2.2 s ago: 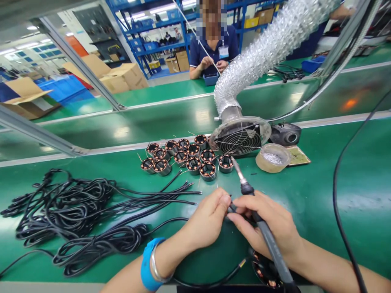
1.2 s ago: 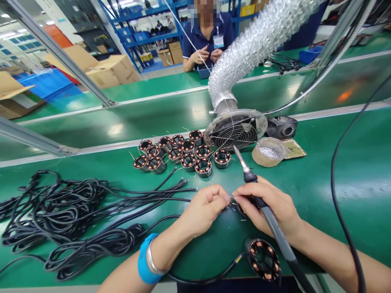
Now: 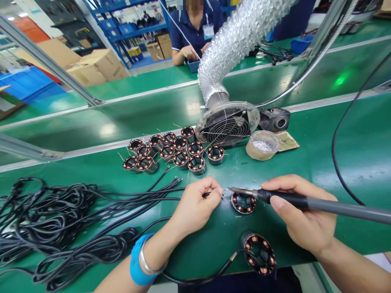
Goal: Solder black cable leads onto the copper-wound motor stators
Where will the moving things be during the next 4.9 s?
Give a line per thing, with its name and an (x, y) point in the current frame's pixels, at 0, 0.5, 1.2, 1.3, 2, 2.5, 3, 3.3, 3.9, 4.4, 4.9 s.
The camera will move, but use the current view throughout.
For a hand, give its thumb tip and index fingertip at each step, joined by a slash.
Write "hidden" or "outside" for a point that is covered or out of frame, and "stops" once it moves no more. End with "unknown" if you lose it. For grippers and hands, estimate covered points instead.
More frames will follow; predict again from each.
soldering iron: (305, 203) (300, 228) (302, 235) (302, 235) (270, 210) (264, 213) (260, 209) (261, 206) (317, 226) (313, 229) (317, 249)
bundled black power cable: (89, 256) (89, 256) (89, 256) (89, 256) (85, 260) (80, 262) (83, 259) (90, 258) (91, 259) stops
left hand: (221, 192)/(220, 199) (221, 192)/(220, 200) (221, 192)/(220, 199) (221, 191)/(220, 199) (222, 191)/(220, 199) (224, 193)/(221, 203) (229, 192)/(220, 201) (227, 192)/(218, 203) (226, 193)/(217, 205) stops
right hand: (271, 193)/(265, 190) (270, 214)/(261, 207) (273, 219)/(262, 210) (273, 218)/(262, 209) (243, 193)/(236, 190) (238, 196)/(229, 196) (235, 199)/(229, 190) (240, 195)/(232, 186) (283, 215)/(272, 202) (280, 219)/(268, 210) (283, 234)/(270, 221)

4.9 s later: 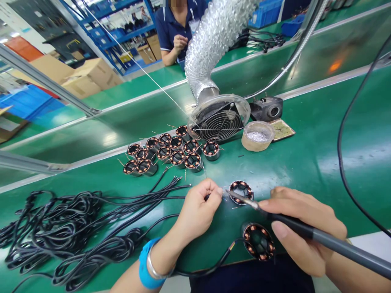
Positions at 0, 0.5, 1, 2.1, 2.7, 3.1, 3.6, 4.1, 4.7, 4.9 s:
soldering iron: (307, 232) (309, 225) (272, 211) (270, 211) (261, 209) (264, 202) (263, 211) (309, 219) (317, 234) (316, 244)
bundled black power cable: (98, 258) (99, 257) (96, 260) (93, 265) (101, 259) (105, 257) stops
left hand: (222, 188)/(215, 201) (222, 189)/(215, 201) (221, 186)/(217, 203) (229, 191)/(219, 205) (230, 189)/(221, 203) (226, 191)/(220, 205) (228, 191)/(223, 206) stops
right hand: (276, 221)/(260, 209) (280, 213)/(267, 197) (242, 195)/(237, 192) (240, 205)/(239, 189) (238, 197)/(231, 185) (239, 193)/(236, 185) (240, 196)/(233, 192) (274, 204)/(267, 183) (285, 222)/(273, 217) (284, 231)/(268, 223)

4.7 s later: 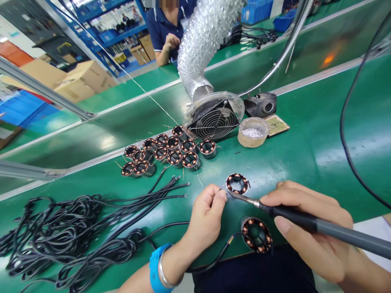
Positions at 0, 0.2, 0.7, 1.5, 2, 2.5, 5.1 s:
soldering iron: (309, 223) (307, 233) (321, 237) (278, 191) (252, 198) (251, 197) (205, 170)
copper-wound stator: (237, 185) (237, 185) (237, 185) (237, 185) (232, 184) (231, 183) (178, 189)
copper-wound stator: (257, 235) (257, 235) (257, 235) (257, 235) (257, 235) (257, 235) (175, 201)
bundled black power cable: (104, 259) (104, 259) (105, 259) (102, 261) (103, 257) (122, 245) outside
left hand: (224, 190)/(222, 204) (224, 189)/(221, 204) (225, 190)/(223, 205) (226, 190)/(224, 204) (224, 191)/(217, 197) (218, 186)/(214, 194) outside
right hand: (279, 213)/(267, 209) (278, 222)/(263, 216) (286, 224)/(271, 212) (253, 177)/(246, 177) (235, 191)/(230, 193) (239, 189)/(231, 192) (174, 162)/(158, 157)

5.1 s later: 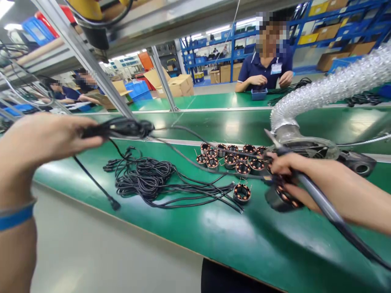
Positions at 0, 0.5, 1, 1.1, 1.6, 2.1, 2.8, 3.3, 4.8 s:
soldering iron: (312, 189) (236, 112) (240, 121) (241, 123) (312, 232) (325, 234) stops
copper-wound stator: (278, 191) (251, 141) (240, 122) (236, 122) (204, 123) stops
copper-wound stator: (288, 198) (257, 140) (246, 120) (242, 120) (212, 121) stops
copper-wound stator: (242, 194) (242, 194) (242, 194) (242, 194) (279, 219) (297, 226) (294, 224) (294, 225) (298, 228)
bundled black power cable: (119, 128) (194, 114) (195, 110) (182, 117) stops
left hand: (106, 129)/(98, 129) (184, 115)/(185, 105) (170, 122)/(173, 125) (184, 132)/(185, 137) (249, 206)/(256, 205) (282, 207)/(275, 212) (281, 219)/(271, 221) (289, 228)/(275, 226) (191, 160)/(189, 165)
right hand: (273, 171)/(263, 162) (228, 120)/(230, 117) (235, 117)/(235, 114) (242, 125)/(239, 123) (285, 227)/(289, 212) (303, 235)/(305, 215) (303, 233)/(305, 214) (304, 235)/(303, 214) (297, 232)/(299, 217)

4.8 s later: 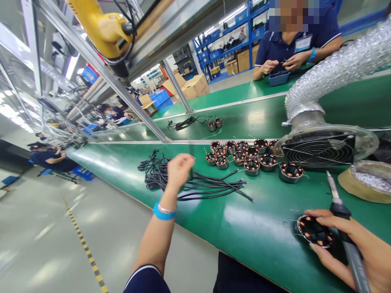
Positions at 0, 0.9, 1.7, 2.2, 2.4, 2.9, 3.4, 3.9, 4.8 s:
soldering iron: (348, 244) (347, 246) (346, 243) (348, 246) (364, 242) (353, 240) (345, 227) (328, 238) (334, 229)
copper-wound stator: (315, 232) (314, 232) (315, 232) (318, 232) (324, 226) (331, 229) hidden hidden (309, 219)
bundled black power cable: hidden (171, 185) (173, 187) (180, 190) (185, 192) (192, 187) (193, 184) (189, 183) (188, 185)
left hand: (194, 160)/(194, 164) (208, 173)/(206, 173) (229, 173)/(230, 174) unknown
right hand: (312, 236)/(313, 220) (314, 236)/(311, 219) (314, 242)/(311, 220) (315, 238)/(313, 219) (327, 236)/(326, 215) (312, 218)/(310, 209) (303, 205)/(315, 193) (297, 216)/(302, 209) (311, 214)/(301, 206)

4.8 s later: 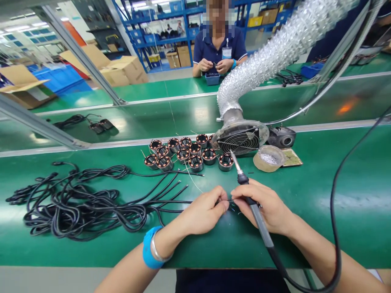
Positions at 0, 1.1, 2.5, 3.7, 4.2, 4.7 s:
soldering iron: (254, 208) (260, 216) (292, 207) (291, 219) (290, 210) (264, 209)
copper-wound stator: (239, 205) hidden (248, 199) (248, 199) (248, 199) (241, 198)
bundled black power cable: (107, 214) (121, 204) (125, 207) (130, 204) stops
left hand: (228, 202)/(225, 207) (232, 203)/(226, 203) (229, 193)/(225, 199) (231, 194)/(227, 199) stops
right hand: (240, 200)/(233, 196) (244, 202)/(234, 202) (270, 201)/(264, 196) (269, 214)/(261, 204) (267, 201)/(265, 184) (241, 193)/(233, 192)

